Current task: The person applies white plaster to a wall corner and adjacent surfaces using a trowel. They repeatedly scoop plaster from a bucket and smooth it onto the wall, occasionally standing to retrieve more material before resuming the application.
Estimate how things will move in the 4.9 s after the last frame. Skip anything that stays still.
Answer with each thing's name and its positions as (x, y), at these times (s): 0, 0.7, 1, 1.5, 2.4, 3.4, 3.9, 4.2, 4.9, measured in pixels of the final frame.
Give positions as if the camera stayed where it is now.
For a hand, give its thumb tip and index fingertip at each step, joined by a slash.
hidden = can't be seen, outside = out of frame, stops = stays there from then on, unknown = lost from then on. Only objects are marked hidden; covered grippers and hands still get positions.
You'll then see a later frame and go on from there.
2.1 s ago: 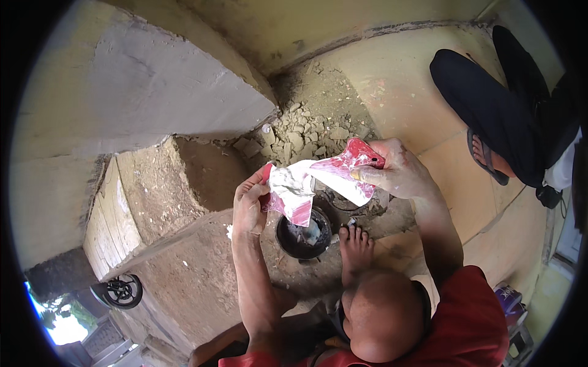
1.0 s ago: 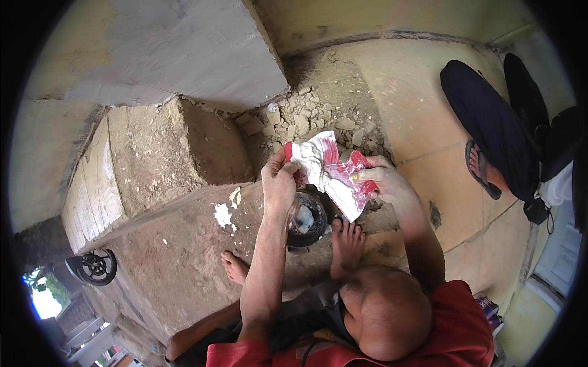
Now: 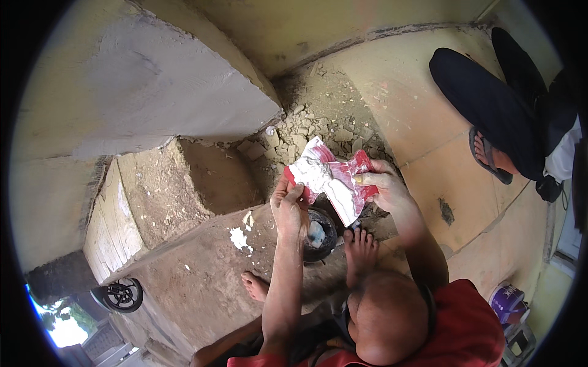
red plastic putty scraper: (309, 168) (298, 165) (313, 172) (264, 255) (217, 266) (163, 288) (165, 289) (160, 289) (149, 279)
red plastic putty scraper: (350, 186) (347, 174) (354, 168) (279, 197) (214, 253) (233, 201) (186, 221) (242, 215) (163, 235)
left hand: (300, 185)/(295, 166) (291, 183)/(282, 163) (300, 187)/(293, 163) (246, 260)/(252, 239) (203, 271)/(206, 259) (160, 297)/(156, 281) (162, 298)/(157, 282) (157, 300)/(153, 283) (147, 290)/(141, 278)
right hand: (356, 177)/(351, 170) (360, 170)/(355, 163) (370, 166)/(355, 149) (298, 201)/(267, 163) (228, 263)/(221, 248) (225, 211)/(226, 206) (189, 230)/(189, 223) (234, 223)/(241, 210) (158, 247)/(165, 233)

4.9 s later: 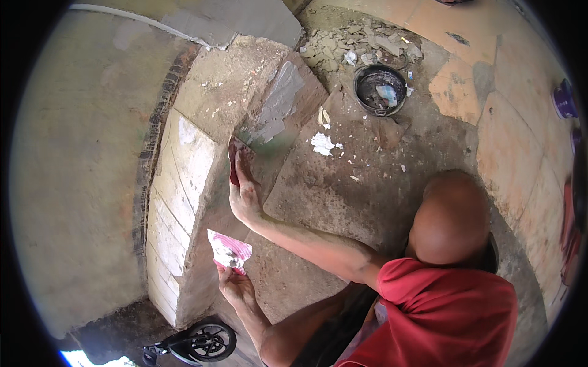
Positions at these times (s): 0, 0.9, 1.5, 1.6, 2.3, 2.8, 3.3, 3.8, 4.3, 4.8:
red plastic putty scraper: (229, 252) (269, 170) (233, 199) (225, 200) (199, 237) (195, 239) (195, 255) (196, 246) (194, 253) (193, 246)
red plastic putty scraper: (237, 158) (293, 181) (294, 152) (298, 145) (279, 117) (241, 166) (247, 128) (282, 147) (303, 88) (236, 151)
left hand: (229, 269)/(219, 257) (267, 201)/(264, 186) (217, 215)/(214, 194) (208, 216)/(201, 196) (188, 252)/(182, 236) (183, 255)/(177, 239) (185, 273)/(174, 258) (185, 265)/(173, 248) (187, 274)/(174, 256) (183, 266)/(171, 249)
right hand: (233, 181)/(240, 153) (297, 177)/(293, 176) (301, 151)/(295, 147) (301, 148)/(300, 139) (272, 126)/(275, 125) (246, 174)/(246, 165) (242, 149)/(246, 122) (281, 148)/(279, 148) (300, 103)/(299, 100) (232, 169)/(238, 144)

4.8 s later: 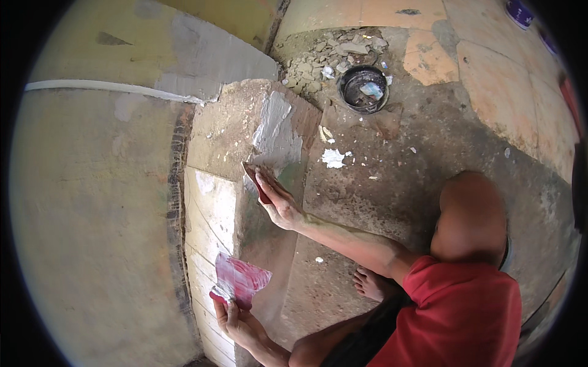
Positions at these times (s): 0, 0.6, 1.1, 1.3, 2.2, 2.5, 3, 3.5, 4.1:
red plastic putty scraper: (238, 281) (240, 281) (284, 235) (292, 237) (278, 208) (282, 211) (266, 244) (266, 245) (280, 243)
red plastic putty scraper: (257, 182) (268, 177) (275, 178) (286, 220) (311, 196) (309, 185) (262, 158) (311, 185) (275, 141)
left hand: (231, 301)/(216, 288) (235, 302)/(219, 288) (270, 250)/(269, 237) (277, 242)/(277, 229) (276, 228)/(266, 223) (276, 236)/(268, 231) (266, 263)/(255, 260) (266, 264)/(255, 261) (277, 261)/(267, 257)
right hand: (259, 200)/(257, 173) (274, 187)/(272, 172) (302, 183)/(289, 175) (312, 225)/(292, 223) (327, 195)/(322, 189) (327, 178)/(320, 175) (274, 175)/(265, 154) (317, 190)/(316, 187) (280, 139)/(279, 133)

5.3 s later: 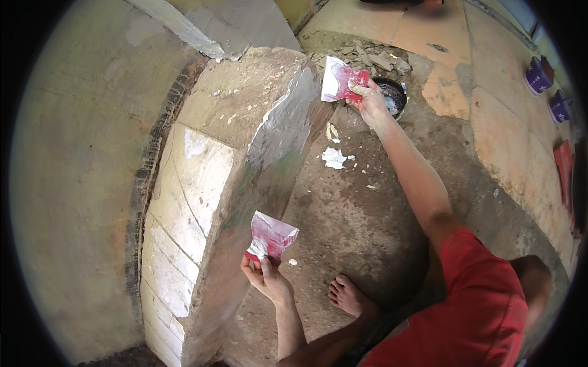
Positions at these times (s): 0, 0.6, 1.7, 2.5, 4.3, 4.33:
red plastic putty scraper: (270, 239) (282, 228) (300, 172) (275, 225) (275, 241) (276, 239)
red plastic putty scraper: (343, 82) (316, 244) (326, 180) (334, 113) (312, 105) (320, 99)
left hand: (265, 259)/(250, 251) (268, 239)/(268, 222) (288, 194)/(281, 185) (265, 242)/(256, 235) (268, 258)/(257, 252) (269, 257)/(258, 250)
right hand: (349, 84)/(348, 75) (332, 248)/(337, 238) (339, 178)/(336, 173) (326, 120)/(329, 124) (306, 118)/(305, 115) (310, 116)/(311, 108)

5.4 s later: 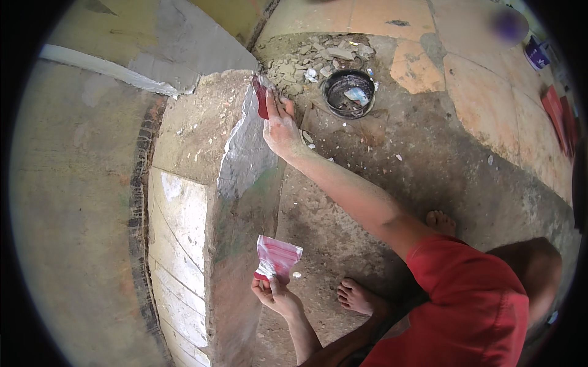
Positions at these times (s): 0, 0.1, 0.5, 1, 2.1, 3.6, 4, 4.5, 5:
red plastic putty scraper: (276, 259) (278, 258) (278, 257) (276, 261) (268, 271) (279, 249) (258, 237) (264, 226) (265, 229)
red plastic putty scraper: (262, 96) (255, 114) (293, 96) (274, 85) (267, 145) (314, 246) (327, 188) (289, 259) (283, 264)
left hand: (272, 277)/(260, 272) (274, 276)/(262, 271) (273, 276)/(260, 272) (272, 280)/(261, 277) (270, 285)/(258, 283) (268, 264)/(262, 248) (254, 256)/(242, 248) (273, 254)/(250, 244) (276, 260)/(254, 252)
right hand: (269, 122)/(273, 91) (266, 142)/(266, 112) (294, 114)/(290, 109) (289, 105)/(282, 92) (281, 146)/(276, 146) (332, 254)/(311, 256) (339, 201)/(333, 198) (317, 270)/(284, 260) (303, 270)/(276, 258)

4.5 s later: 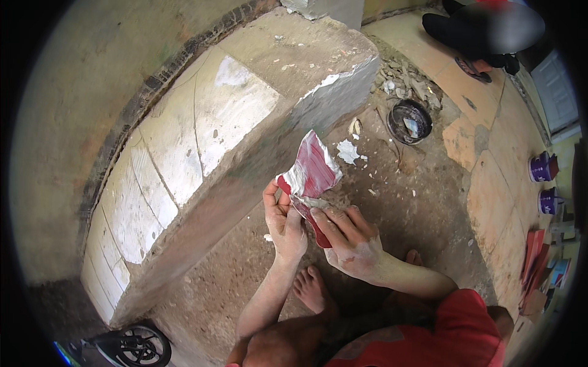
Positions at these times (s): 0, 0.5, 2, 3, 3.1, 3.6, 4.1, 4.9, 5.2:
red plastic putty scraper: (309, 170) (307, 172) (287, 160) (298, 189) (272, 197) (257, 214) stops
red plastic putty scraper: (319, 214) (310, 214) (349, 189) (349, 178) (348, 163) (331, 101) (337, 134) (327, 116) (312, 104)
left hand: (298, 201)/(279, 177) (297, 208)/(277, 187) (276, 188)/(255, 171) (274, 217)/(276, 201) (262, 223)/(256, 206) (249, 236)/(236, 222) stops
right hand: (334, 239)/(319, 211) (321, 232)/(311, 205) (360, 190)/(359, 188) (364, 180)/(359, 175) (358, 168)/(355, 164) (307, 118)/(327, 110) (335, 133)/(329, 138) (314, 124)/(310, 128) (291, 104)/(306, 109)

